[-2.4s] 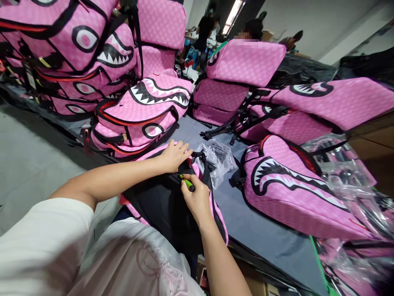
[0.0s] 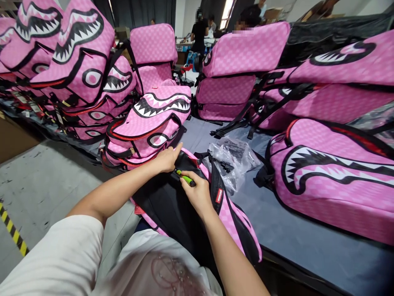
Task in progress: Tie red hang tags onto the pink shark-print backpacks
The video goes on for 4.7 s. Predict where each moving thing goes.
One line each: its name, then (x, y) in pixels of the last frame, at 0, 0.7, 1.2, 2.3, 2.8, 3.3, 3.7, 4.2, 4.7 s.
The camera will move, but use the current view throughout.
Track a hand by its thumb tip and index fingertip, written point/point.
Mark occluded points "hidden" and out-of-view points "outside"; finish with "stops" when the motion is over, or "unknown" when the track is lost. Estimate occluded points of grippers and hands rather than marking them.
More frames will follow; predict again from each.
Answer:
green and black hand tool: (187, 179) (188, 180) (188, 179) (185, 179) (185, 178) (256, 172) (240, 170) (228, 168) (244, 180)
pink shark-print backpack: (191, 214) (190, 214) (191, 214) (189, 213) (187, 214) (190, 204) (187, 202) (188, 206) (189, 207)
right hand: (184, 180)/(180, 176) (182, 180)/(179, 175) (183, 180)/(178, 175) (183, 180)/(179, 174) (181, 179)/(178, 174) (236, 162)/(231, 159) (219, 166)/(221, 165) (228, 168)/(226, 167) (230, 170)/(227, 168)

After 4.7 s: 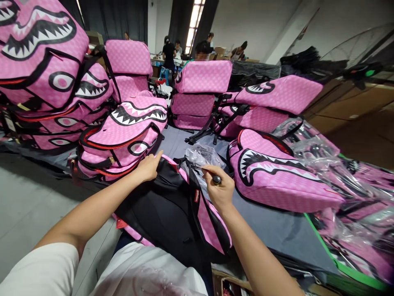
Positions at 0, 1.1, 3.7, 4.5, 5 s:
green and black hand tool: (215, 178) (159, 180) hidden hidden hidden
pink shark-print backpack: (172, 210) (167, 214) (353, 187) stops
pink shark-print backpack: (126, 130) (126, 130) (135, 128) (160, 172) (179, 204)
left hand: (156, 172)/(162, 152) (142, 186)/(136, 171) (147, 135)/(140, 136) unknown
right hand: (205, 171)/(202, 170) (158, 182)/(153, 179) unknown

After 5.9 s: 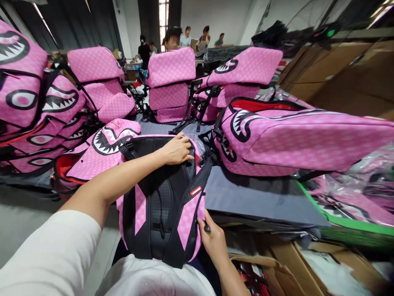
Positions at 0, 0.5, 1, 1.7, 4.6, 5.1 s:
green and black hand tool: (207, 229) (211, 213) (217, 194) (210, 185) hidden hidden
pink shark-print backpack: (161, 197) (160, 195) (159, 196) (158, 190) hidden hidden
left hand: (195, 163)/(185, 159) (193, 176)/(185, 169) (186, 185)/(186, 175) (187, 186)/(187, 185) unknown
right hand: (200, 220)/(200, 207) (186, 213)/(174, 203) (224, 181)/(208, 182) (197, 180)/(199, 185) unknown

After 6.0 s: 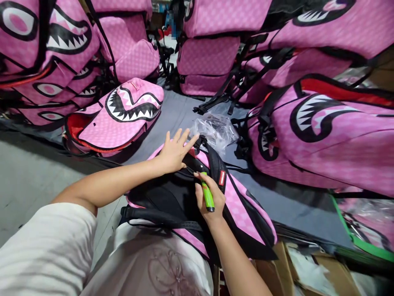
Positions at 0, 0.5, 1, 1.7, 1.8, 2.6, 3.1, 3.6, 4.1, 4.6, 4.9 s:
green and black hand tool: (207, 195) (201, 151) (200, 156) (214, 173) (207, 168) (195, 169) (192, 170) (191, 170) stops
pink shark-print backpack: (194, 206) (189, 205) (190, 205) (197, 207) (196, 206) (185, 207) stops
left hand: (186, 165)/(200, 135) (183, 163)/(192, 135) (180, 168)/(194, 136) (181, 164)/(192, 140) (181, 163)/(190, 139) (180, 161)/(185, 137) stops
right hand: (198, 185)/(200, 175) (187, 165)/(197, 144) (191, 166)/(198, 148) (201, 166)/(202, 154) (198, 166)/(193, 163) (189, 172)/(183, 167) (188, 172)/(182, 167) stops

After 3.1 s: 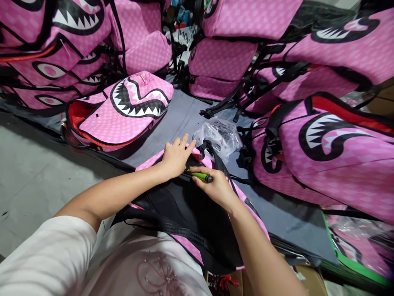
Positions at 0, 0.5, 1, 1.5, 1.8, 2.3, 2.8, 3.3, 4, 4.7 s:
green and black hand tool: (199, 176) (198, 176) (199, 177) (197, 179) (198, 179) (202, 178) (203, 177) (200, 178) (193, 179) (194, 186)
pink shark-print backpack: (188, 214) (192, 214) (190, 213) (190, 211) (190, 212) (190, 211) (192, 211) (192, 211) (202, 214) (206, 216)
left hand: (185, 164)/(195, 141) (185, 165)/(194, 142) (186, 164)/(194, 142) (185, 163)/(194, 141) (185, 164)/(194, 141) (185, 164)/(195, 141) (185, 164)/(194, 141) (185, 166)/(195, 141) (175, 173)/(196, 140) (168, 163)/(187, 136)
right hand: (195, 178)/(189, 172) (193, 178)/(188, 171) (192, 176)/(189, 171) (193, 178)/(189, 171) (192, 179)/(189, 172) (195, 179)/(191, 173) (197, 180)/(190, 173) (196, 180)/(190, 173) (189, 180)/(185, 172) (189, 187)/(184, 180)

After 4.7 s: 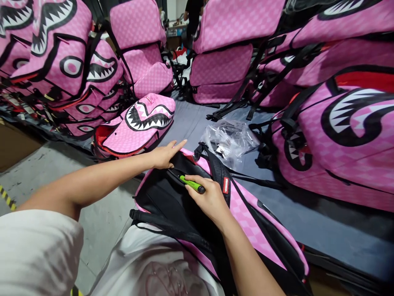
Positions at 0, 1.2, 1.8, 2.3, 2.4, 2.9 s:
green and black hand tool: (193, 184) (174, 181) (173, 175) stops
pink shark-print backpack: (212, 218) (212, 215) (211, 209) stops
left hand: (171, 166)/(186, 140) (166, 166)/(169, 140) stops
right hand: (188, 185)/(182, 179) (173, 184)/(167, 176) (172, 177)/(167, 171) stops

